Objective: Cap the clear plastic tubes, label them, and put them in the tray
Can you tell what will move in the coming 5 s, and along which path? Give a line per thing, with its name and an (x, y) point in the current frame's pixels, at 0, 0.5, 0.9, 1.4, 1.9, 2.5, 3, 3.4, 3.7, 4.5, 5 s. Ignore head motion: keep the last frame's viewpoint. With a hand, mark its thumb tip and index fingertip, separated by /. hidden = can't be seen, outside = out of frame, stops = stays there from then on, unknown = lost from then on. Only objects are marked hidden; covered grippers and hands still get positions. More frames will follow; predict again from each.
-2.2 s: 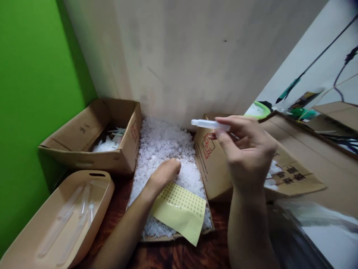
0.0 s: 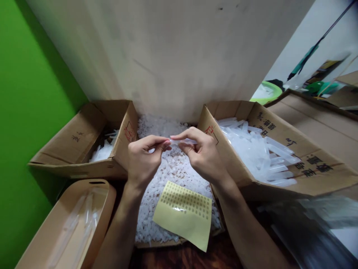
clear plastic tube: (182, 142) (187, 141) (185, 140) (183, 143) (185, 142) (184, 149) (189, 146) (205, 129) (204, 130) (193, 144) (196, 145)
yellow sticker sheet: (183, 213) (183, 213) (183, 213) (183, 213) (183, 213) (183, 213) (183, 213) (184, 213) (184, 198) (169, 140) (179, 139)
small clear plastic cap: hidden hidden (165, 140) (169, 142) (172, 140) (175, 148) (175, 146) (191, 134) (193, 140) hidden hidden
left hand: (170, 141)/(171, 141) (172, 169)/(170, 169) (169, 141)/(171, 136) (169, 143)/(173, 135) (180, 150)/(173, 136) (171, 152)/(179, 149) (179, 147)/(172, 160) (181, 204)/(184, 189) (178, 178)/(179, 182) (156, 134)/(153, 124) (170, 142)/(170, 138)
right hand: (181, 142)/(171, 140) (184, 143)/(178, 138) (180, 143)/(179, 140) (175, 142)/(177, 146) (180, 135)/(186, 146) (179, 141)/(187, 152) (179, 139)/(185, 149) (192, 127)/(195, 129) (196, 125)/(197, 131) (172, 146)/(169, 140) (171, 146)/(171, 139)

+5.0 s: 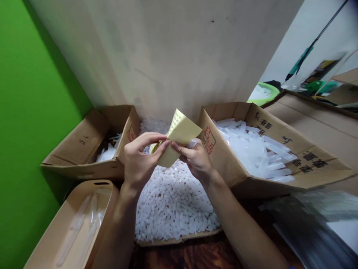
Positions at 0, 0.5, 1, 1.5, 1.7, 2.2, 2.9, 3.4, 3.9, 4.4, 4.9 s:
clear plastic tube: (192, 143) (192, 144) (193, 143) (192, 144) (192, 144) (192, 144) (190, 148) (188, 146) (183, 148) (181, 148) (179, 149)
left hand: (168, 141)/(168, 137) (168, 142)/(168, 141) (168, 141)/(167, 141) (168, 141)/(167, 141) (169, 141)/(168, 142) (171, 142)/(168, 140) (167, 145)/(172, 143) (165, 143)/(169, 143) (175, 153)/(184, 149) (178, 152)/(184, 148) (180, 152)/(185, 148)
right hand: (169, 144)/(169, 139) (169, 145)/(170, 140) (170, 143)/(170, 140) (169, 142)/(169, 141) (169, 144)/(170, 141) (169, 143)/(170, 140) (172, 144)/(173, 149) (170, 143)/(169, 145) (176, 149)/(178, 157) (181, 150)/(182, 157) (179, 150)/(180, 157)

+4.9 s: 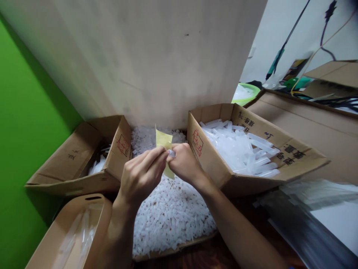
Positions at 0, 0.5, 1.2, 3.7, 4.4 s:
clear plastic tube: (172, 154) (170, 154) (173, 152) (89, 220) (89, 220)
yellow sticker sheet: (164, 145) (163, 146) (165, 146) (166, 216) (166, 216)
left hand: (166, 157)/(170, 153) (165, 159)/(169, 157) (169, 154)/(171, 149) (182, 181)/(180, 175) (159, 154)/(160, 148)
right hand: (168, 155)/(168, 162) (166, 154)/(163, 161) (163, 155)/(167, 163) (236, 166)/(232, 167) (161, 145)/(173, 133)

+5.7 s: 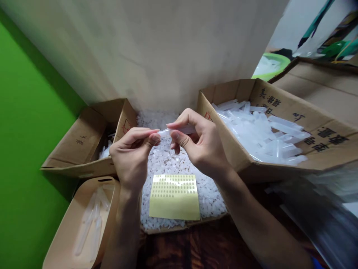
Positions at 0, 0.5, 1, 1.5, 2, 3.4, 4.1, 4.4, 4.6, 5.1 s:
yellow sticker sheet: (175, 197) (175, 197) (175, 197) (175, 197) (175, 197) (153, 132) (172, 134) stops
clear plastic tube: (177, 132) (182, 126) (180, 126) (171, 132) (170, 135) (210, 112) hidden hidden hidden hidden
left hand: (161, 132)/(156, 133) (168, 161)/(165, 162) (160, 134)/(160, 130) (157, 132)/(151, 129) (169, 142)/(158, 133) (140, 128)/(141, 132) (162, 135)/(160, 134) (165, 134)/(159, 136) (163, 135)/(158, 135) (161, 135)/(158, 137)
right hand: (168, 130)/(174, 133) (174, 129)/(177, 126) (173, 128)/(180, 124) (161, 132)/(169, 130) (163, 129)/(170, 132) (188, 106)/(197, 109) (161, 137)/(161, 131) (160, 138)/(163, 133) stops

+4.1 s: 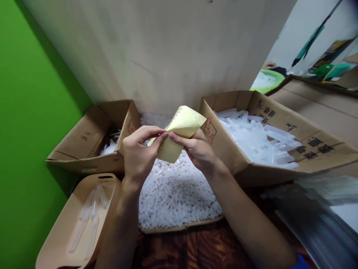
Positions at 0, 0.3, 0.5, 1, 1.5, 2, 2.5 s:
yellow sticker sheet: (178, 132) (179, 131) (179, 131) (179, 133) (173, 146) (174, 158) (174, 158)
clear plastic tube: hidden hidden hidden hidden (190, 124) (173, 138) (173, 139)
left hand: (168, 133)/(167, 132) (172, 133)/(165, 134) (169, 133)/(164, 133) (167, 133)/(164, 136) (163, 133)/(163, 137) (176, 137)/(174, 140) (177, 138)/(173, 139)
right hand: (168, 134)/(168, 130) (167, 136)/(169, 132) (168, 135)/(169, 130) (169, 134)/(170, 131) (173, 130)/(184, 133) (164, 135)/(179, 144) (169, 138)/(178, 144)

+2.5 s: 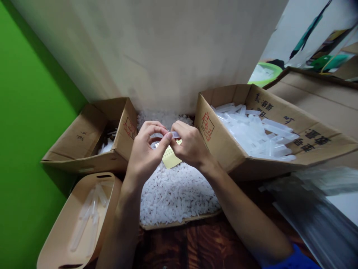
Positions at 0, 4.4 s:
left hand: (174, 134)/(170, 136) (152, 138)/(152, 129)

